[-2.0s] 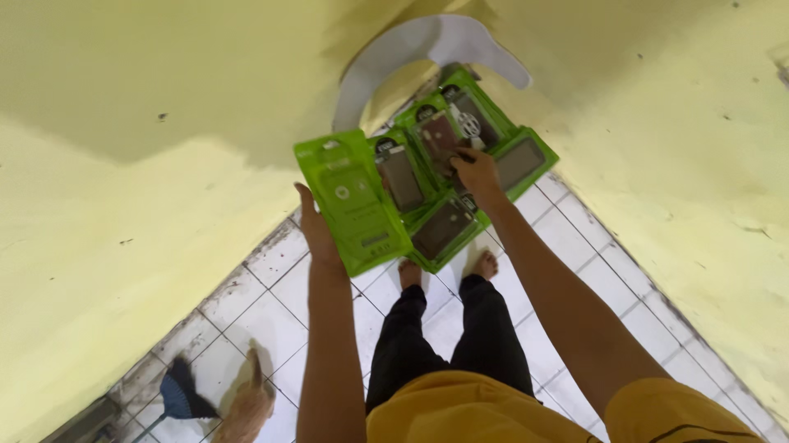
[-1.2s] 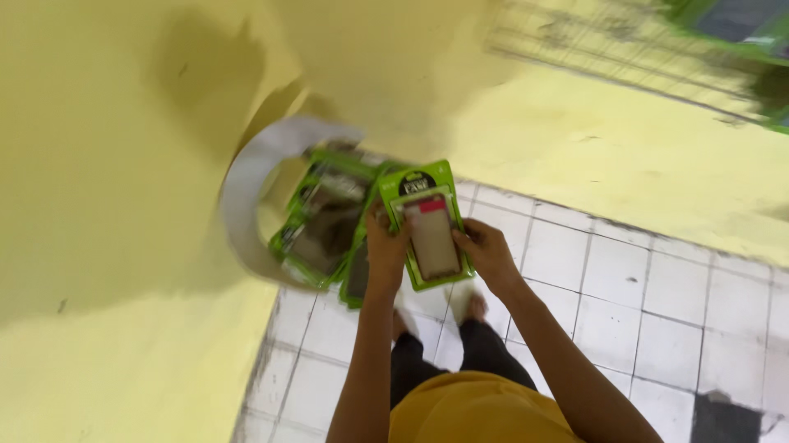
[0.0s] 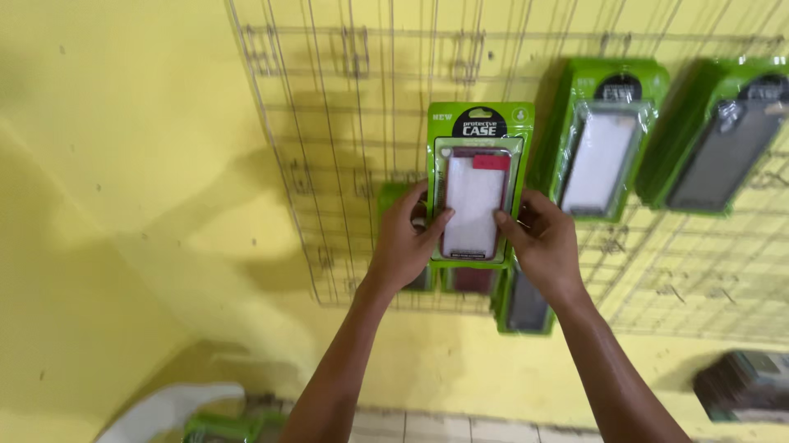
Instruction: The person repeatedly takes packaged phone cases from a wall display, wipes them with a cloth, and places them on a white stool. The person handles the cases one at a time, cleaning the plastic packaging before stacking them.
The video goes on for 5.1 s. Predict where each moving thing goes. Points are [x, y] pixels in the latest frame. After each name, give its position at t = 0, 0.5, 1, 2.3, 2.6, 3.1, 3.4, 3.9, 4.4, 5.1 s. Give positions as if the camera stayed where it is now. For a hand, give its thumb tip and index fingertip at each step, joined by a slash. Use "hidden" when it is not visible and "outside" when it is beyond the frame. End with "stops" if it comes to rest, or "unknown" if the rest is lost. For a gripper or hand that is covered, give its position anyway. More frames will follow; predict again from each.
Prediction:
green packaged white case with red label: [476, 186] [484, 116] [496, 115] hidden hidden hidden hidden hidden hidden hidden
left hand: [450, 217]/[438, 189] [463, 144]/[452, 121] [472, 150]/[457, 135] outside outside outside outside outside outside outside/[135, 430]
right hand: [501, 221]/[505, 202] [504, 150]/[510, 135] [514, 154]/[526, 138] outside outside outside outside outside outside/[132, 441] [247, 433]/[239, 405]

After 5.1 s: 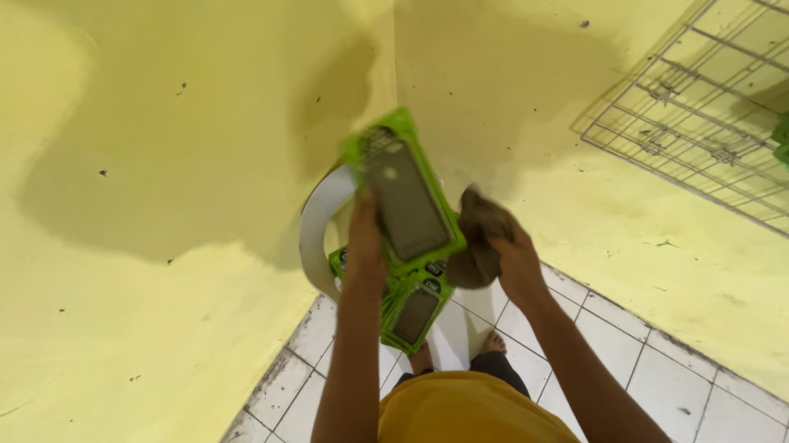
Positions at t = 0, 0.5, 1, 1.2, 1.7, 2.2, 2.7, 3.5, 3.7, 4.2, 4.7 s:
dark brown cloth: [478, 240] [452, 205] [379, 178] [389, 192] [427, 228] [408, 232] [371, 230] stops
green packaged charcoal case with round cutout: [402, 192] [434, 199] [394, 192] [375, 197] [394, 206] [351, 272] [389, 265] outside outside hidden outside
left hand: [375, 190]/[383, 177] [417, 221]/[411, 193] [372, 206]/[391, 191] [353, 207]/[376, 189] [366, 220]/[365, 205] [337, 274]/[325, 270] [376, 264]/[370, 256] outside outside unknown
right hand: [488, 235]/[483, 204] [470, 223]/[457, 171] [392, 215]/[374, 166] [394, 243]/[370, 202] [420, 245]/[423, 219] [411, 235]/[420, 234] [429, 247]/[421, 253] outside outside unknown

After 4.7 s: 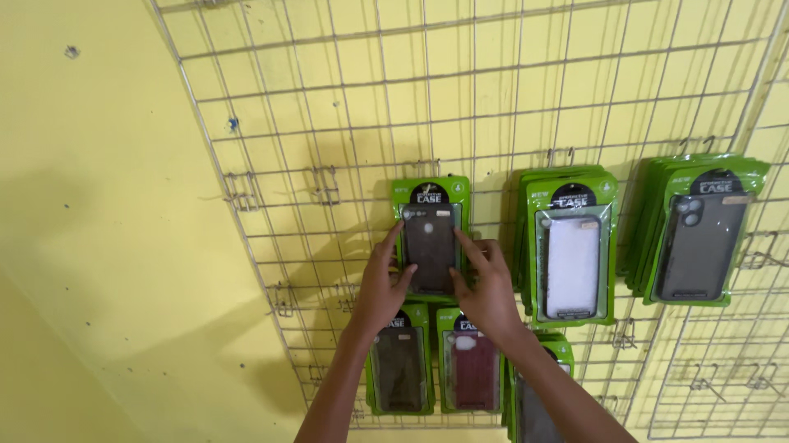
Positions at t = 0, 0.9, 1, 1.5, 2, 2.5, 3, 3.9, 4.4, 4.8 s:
left hand: [416, 266]/[401, 220] outside outside outside outside outside outside outside outside outside
right hand: [454, 271]/[456, 226] outside outside outside outside outside outside outside outside outside

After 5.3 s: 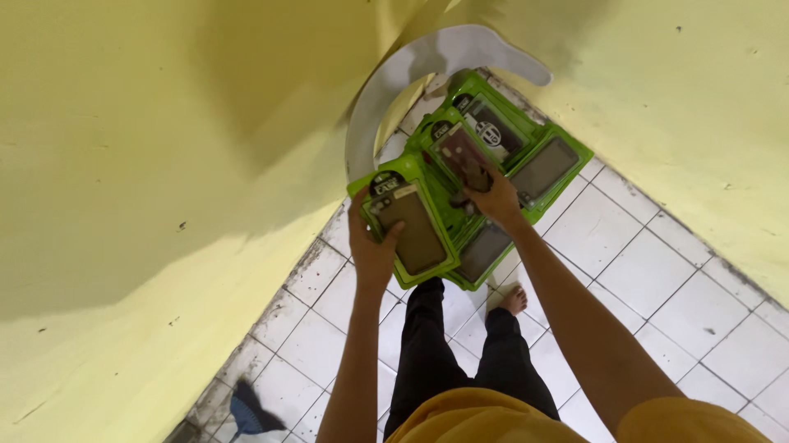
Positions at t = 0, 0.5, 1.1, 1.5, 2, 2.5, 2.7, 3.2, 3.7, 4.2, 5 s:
dark brown cloth: [472, 178] [453, 155] [453, 155] [453, 155] [453, 155] [453, 155] [453, 155] [453, 155] [453, 155] [460, 136] [559, 142]
green packaged smoky gray case: [406, 223] [528, 237] outside hidden hidden hidden hidden hidden hidden hidden hidden
green packaged maroon case: [457, 150] [457, 150] [457, 150] [457, 150] [457, 150] [457, 150] [457, 150] [457, 150] [457, 150] [457, 150] [446, 118]
left hand: [404, 224]/[368, 185] [523, 239]/[519, 177] unknown
right hand: [466, 190]/[484, 164] [576, 222]/[565, 204] outside unknown

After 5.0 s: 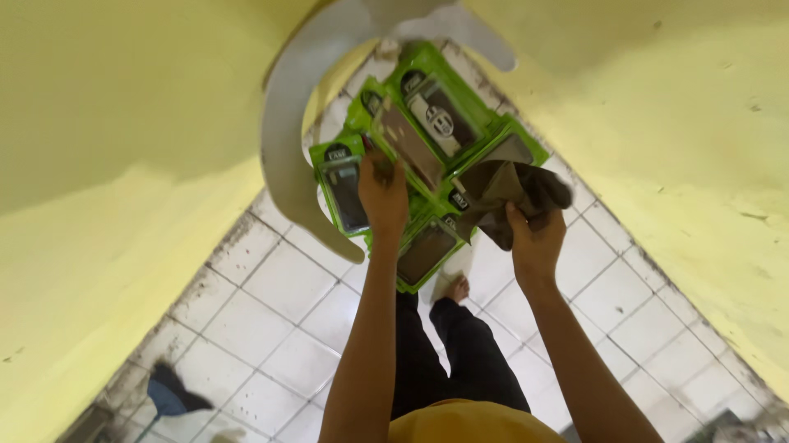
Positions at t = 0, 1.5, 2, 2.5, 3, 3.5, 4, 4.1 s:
dark brown cloth: [512, 197] outside outside outside hidden [588, 441] [450, 299] [451, 261]
green packaged maroon case: [402, 139] [559, 279] [644, 266] [496, 221] [499, 248] [447, 259] [392, 203] [376, 225]
left hand: [400, 165]/[388, 159] [529, 271]/[537, 208] [630, 313]/[622, 243] [454, 234]/[500, 187] [473, 270]/[486, 226] [409, 261]/[451, 250] [360, 199]/[399, 188] [347, 221]/[382, 210]
right hand: [511, 205]/[528, 181] outside outside [524, 346]/[523, 310] [582, 329]/[593, 267] [544, 295]/[525, 262] [458, 281]/[429, 254] [454, 214]/[452, 195]

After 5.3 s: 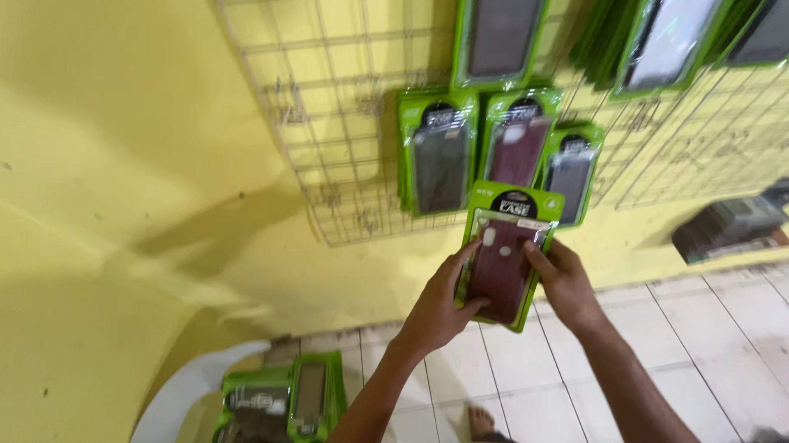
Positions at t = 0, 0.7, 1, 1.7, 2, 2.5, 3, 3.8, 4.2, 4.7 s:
dark brown cloth: [250, 428] [250, 428] [250, 428] [250, 428] [250, 428] [250, 428] [250, 428] outside [159, 431] outside
green packaged maroon case: [505, 256] outside outside outside outside outside hidden hidden hidden hidden
green packaged black case: outside outside outside outside outside outside outside outside outside [246, 380]
left hand: [488, 306]/[477, 241] [517, 54]/outside [517, 52]/outside [510, 64]/outside [500, 77]/outside [360, 251]/[341, 232] [280, 435]/[260, 435] outside outside [219, 397]/[228, 376]
right hand: [530, 248]/[520, 245] outside outside [539, 8]/outside [557, 20]/outside [438, 199]/[426, 178] [321, 364]/[307, 355] [281, 378]/[267, 374] [300, 334]/[289, 351] [232, 337]/[224, 314]

